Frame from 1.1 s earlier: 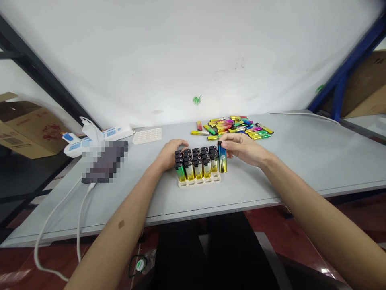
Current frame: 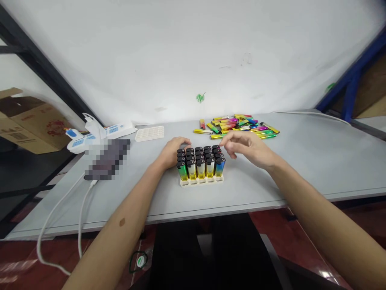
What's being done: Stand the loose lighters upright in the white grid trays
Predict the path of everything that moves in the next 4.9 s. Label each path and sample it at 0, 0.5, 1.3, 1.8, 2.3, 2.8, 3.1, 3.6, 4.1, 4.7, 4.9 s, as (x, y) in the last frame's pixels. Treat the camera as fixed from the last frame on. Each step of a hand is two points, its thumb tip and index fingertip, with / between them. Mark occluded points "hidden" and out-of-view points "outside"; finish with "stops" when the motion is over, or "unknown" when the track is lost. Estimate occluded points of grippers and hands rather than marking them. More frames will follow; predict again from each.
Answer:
blue and gold lighter: hidden (238, 140) (238, 134) (238, 133) (244, 133) (245, 134) (240, 132) (192, 169) (183, 175) stops
right hand: (223, 152)/(221, 151) (235, 139)/(239, 141) (236, 138)/(236, 131) (228, 132)/(232, 132) (241, 120)/(247, 136) (242, 120)/(247, 137) (241, 117)/(236, 134) (189, 166)/(195, 154) (180, 175)/(186, 169) (179, 175)/(185, 169) (182, 176)/(186, 174)

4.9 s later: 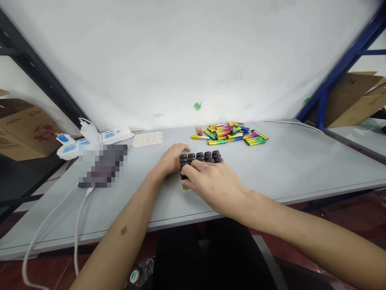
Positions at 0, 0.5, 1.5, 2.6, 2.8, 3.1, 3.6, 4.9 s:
green and gold lighter: (250, 141) (252, 138) (229, 142) (235, 138) (233, 140) (232, 140) (198, 176) (192, 181)
right hand: (185, 180)/(189, 178) (248, 137)/(252, 135) (224, 133)/(227, 140) (235, 126)/(235, 142) (231, 125)/(230, 138) (234, 127)/(234, 132) (198, 178)/(203, 171) (242, 140)/(238, 135)

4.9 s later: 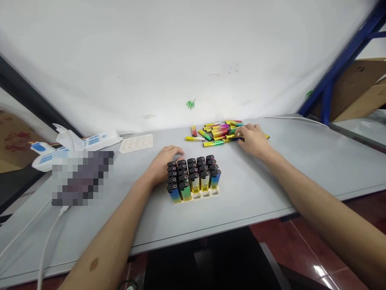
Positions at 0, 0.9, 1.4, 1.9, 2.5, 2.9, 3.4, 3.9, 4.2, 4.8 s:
silver and gold lighter: (242, 138) (235, 143) (242, 136) (240, 138) (239, 135) (238, 137) (242, 145) (198, 190) (197, 186) (198, 187)
right hand: (240, 140)/(236, 134) (230, 133)/(230, 138) (238, 123)/(234, 133) (239, 120)/(237, 137) (237, 124)/(243, 141) (236, 126)/(240, 141) (235, 131)/(238, 138) (191, 197)/(204, 183) (189, 188)/(203, 179) (193, 192)/(204, 181)

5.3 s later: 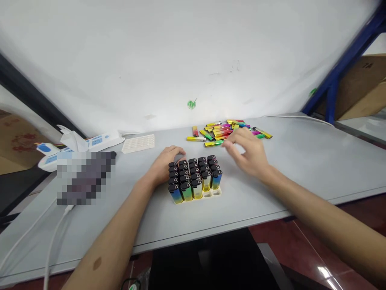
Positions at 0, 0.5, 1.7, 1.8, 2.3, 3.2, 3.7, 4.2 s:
green and gold lighter: (258, 137) (251, 139) (249, 139) (251, 139) (251, 139) (235, 164) (209, 186) (208, 186)
right hand: (227, 143)/(226, 149) (245, 144)/(248, 141) (245, 128)/(253, 145) (247, 128)/(256, 143) (247, 127)/(256, 143) (236, 154)/(235, 148) (208, 192)/(213, 185) (204, 192)/(212, 181)

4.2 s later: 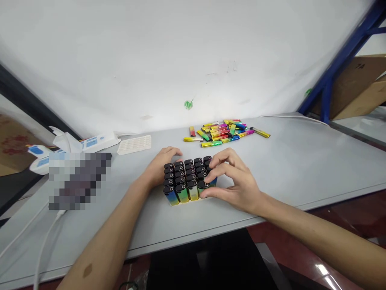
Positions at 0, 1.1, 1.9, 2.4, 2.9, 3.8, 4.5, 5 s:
silver and gold lighter: (261, 133) (261, 133) (262, 129) (247, 143) (255, 137) (235, 157) (216, 186) (215, 187)
left hand: (181, 159)/(182, 157) (181, 160)/(182, 158) (182, 160)/(183, 158) (181, 160)/(182, 158) (181, 160)/(182, 157) (170, 135)/(180, 140) (198, 196)/(197, 160) (199, 194)/(200, 161)
right hand: (200, 194)/(208, 182) (211, 183)/(214, 181) (260, 132)/(265, 133) (241, 133)/(243, 141) (252, 126)/(257, 141) (234, 153)/(240, 160) (219, 188)/(215, 178) (219, 187)/(216, 181)

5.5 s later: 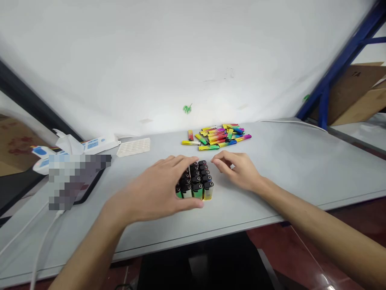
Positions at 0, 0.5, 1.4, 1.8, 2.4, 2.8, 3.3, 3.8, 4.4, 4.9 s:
white grid tray filled with lighters: (191, 194) (191, 189) (129, 176) (135, 155) stops
white grid tray: (133, 147) (133, 147) (164, 138) (185, 159) (197, 177) (200, 176) (201, 179) (201, 179) (202, 180) (218, 178)
green and gold lighter: (209, 147) (209, 147) (209, 147) (209, 147) (209, 147) (212, 146) (224, 143) (227, 144) (227, 141) (207, 158)
left hand: (205, 202)/(202, 164) (211, 191)/(202, 165) (149, 164)/(140, 150) (155, 141)/(143, 129) (198, 174)/(197, 168) (198, 171)/(202, 169) (203, 176)/(206, 171) (203, 176)/(205, 171) (193, 202)/(188, 178) (213, 199)/(204, 172)
right hand: (216, 161)/(215, 165) (208, 160)/(209, 163) (180, 137)/(186, 138) (202, 170)/(207, 171) (215, 150)/(215, 146) (218, 150)/(219, 148) (219, 131)/(223, 141) (225, 135)/(228, 148) (227, 129)/(225, 145) (201, 159)/(207, 157)

